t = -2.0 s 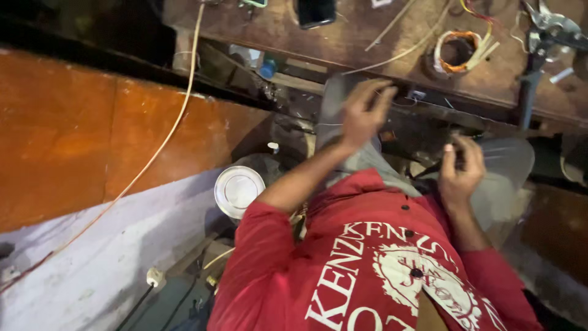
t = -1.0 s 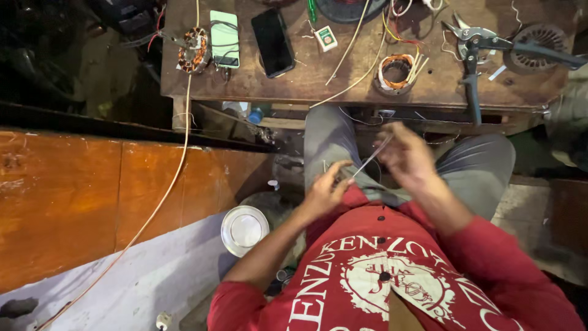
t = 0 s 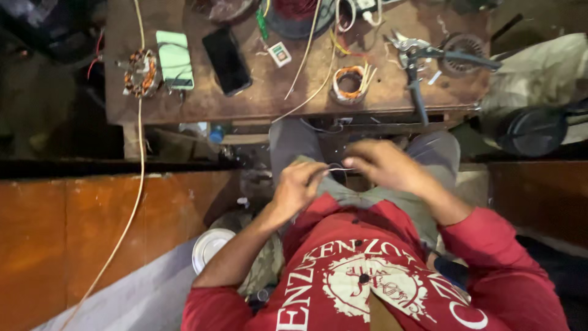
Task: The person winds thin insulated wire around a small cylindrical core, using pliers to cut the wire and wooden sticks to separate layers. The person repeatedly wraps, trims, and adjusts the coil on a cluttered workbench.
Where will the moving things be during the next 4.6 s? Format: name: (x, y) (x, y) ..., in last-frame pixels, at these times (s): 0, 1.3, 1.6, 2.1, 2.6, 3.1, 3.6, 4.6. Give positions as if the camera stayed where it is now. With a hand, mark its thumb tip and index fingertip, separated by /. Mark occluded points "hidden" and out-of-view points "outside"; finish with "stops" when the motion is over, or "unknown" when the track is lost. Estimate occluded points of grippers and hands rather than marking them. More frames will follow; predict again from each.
metal snips with dark handles: (417, 55) (389, 169) (398, 168) (397, 173) (396, 173) (379, 169) (434, 61) (424, 62)
short white wire piece: (338, 168) (399, 121) (409, 129) (412, 149) (412, 149) (377, 148) (366, 159) (355, 168)
left hand: (324, 174)/(326, 163) (377, 114)/(383, 118) (388, 133)/(391, 128) (391, 146)/(390, 139) (389, 146)/(388, 142) (362, 150)/(363, 150) (351, 146)/(354, 148) (346, 164)/(347, 166)
right hand: (349, 162)/(348, 153) (397, 231)/(385, 187) (401, 229)/(393, 182) (400, 230)/(401, 176) (397, 227)/(402, 177) (387, 223)/(379, 184) (423, 98)/(461, 49) (373, 172)/(376, 139)

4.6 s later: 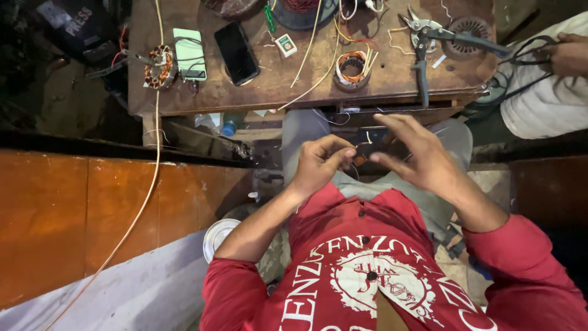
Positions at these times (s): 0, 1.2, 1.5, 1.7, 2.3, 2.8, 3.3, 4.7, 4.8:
short white wire piece: (357, 149) (353, 170) (296, 133) (215, 88) stops
left hand: (351, 149)/(353, 151) (327, 156)/(327, 158) (244, 98)/(239, 107) (176, 29)/(181, 27) (303, 147)/(304, 149) (313, 317)/(327, 317) (354, 135)/(346, 123) (279, 174)/(271, 151) (315, 149)/(304, 129)
right hand: (377, 155)/(380, 121) (348, 191)/(344, 182) (389, 172)/(384, 170) (376, 165)/(371, 165) (368, 161)/(368, 157) (370, 167)/(370, 166) (371, 168)/(372, 165) (442, 88)/(506, 17) (438, 95)/(494, 15)

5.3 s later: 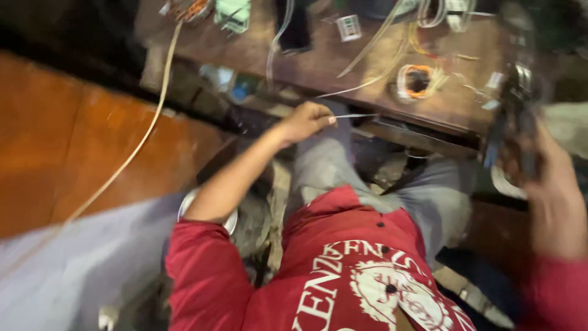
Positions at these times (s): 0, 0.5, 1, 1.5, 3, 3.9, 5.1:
metal snips with dark handles: (516, 110) (405, 166) (409, 156) (409, 161) (381, 167) (511, 76) (523, 81)
long thin white wire piece: (351, 116) (250, 153) (173, 185) (188, 178) (365, 127) hidden (441, 203)
left hand: (334, 120)/(333, 124) (282, 122)/(290, 129) (231, 143)/(245, 146) (232, 151)/(246, 153) (356, 138)/(364, 132) (314, 116)/(318, 113) (358, 171)/(363, 158)
right hand: (510, 139)/(515, 112) (426, 208)/(417, 176) (427, 194)/(414, 178) (428, 198)/(416, 167) (400, 218)/(392, 176) (484, 110)/(543, 69) (413, 189)/(411, 183)

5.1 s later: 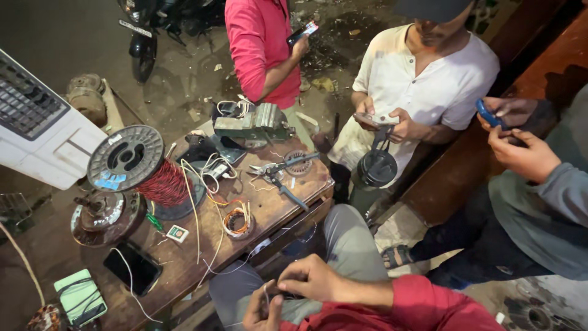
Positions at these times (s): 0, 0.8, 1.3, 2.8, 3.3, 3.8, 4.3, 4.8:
long thin white wire piece: (267, 292) (273, 286) (275, 286) (274, 267) (274, 268) (278, 267) (273, 265) (283, 270)
left hand: (277, 297)/(270, 285) (279, 291)/(279, 284) (283, 289)/(284, 286) (270, 269)/(282, 272) (271, 271)/(278, 270) (275, 272)/(280, 271) (270, 269)/(277, 264) (277, 272)/(282, 273)
right hand: (282, 284)/(280, 280) (288, 290)/(286, 288) (290, 289)/(288, 287) (284, 274)/(279, 267) (284, 267)/(280, 256) (281, 263)/(280, 259) (281, 274)/(276, 266) (288, 270)/(283, 265)

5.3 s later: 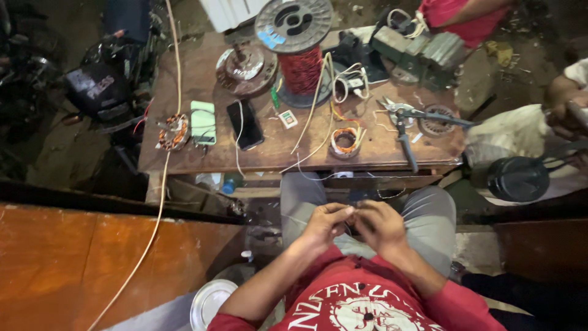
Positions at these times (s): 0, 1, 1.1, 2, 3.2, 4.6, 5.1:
left hand: (349, 210)/(352, 213) (348, 207)/(351, 210) (349, 209)/(351, 212) (351, 210)/(353, 210) (357, 211)/(357, 201) (351, 201)/(352, 200) (350, 202)/(351, 202)
right hand: (357, 216)/(360, 209) (357, 212)/(361, 201) (357, 213)/(361, 204) (362, 209)/(365, 202) (384, 196)/(382, 195) (371, 214)/(373, 216) (369, 212)/(370, 214)

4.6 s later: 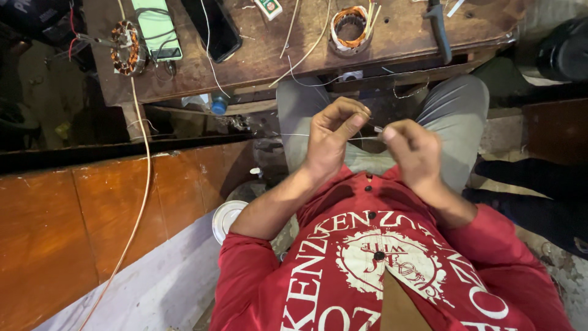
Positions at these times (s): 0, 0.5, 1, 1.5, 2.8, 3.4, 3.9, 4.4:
long thin white wire piece: (367, 137) (371, 134) (370, 127) (371, 125) (349, 125) (347, 127) (363, 76) (369, 96)
left hand: (361, 118)/(362, 116) (360, 120)/(361, 118) (360, 119)/(360, 119) (358, 118)/(360, 119) (319, 54)/(318, 51) (354, 50)/(349, 50) (364, 104)/(365, 88) (367, 130)/(376, 127)
right hand: (386, 130)/(389, 133) (384, 129)/(385, 131) (386, 123)/(382, 133) (384, 120)/(381, 132) (381, 84)/(381, 85) (375, 72)/(379, 70) (376, 82)/(369, 79) (383, 142)/(369, 134)

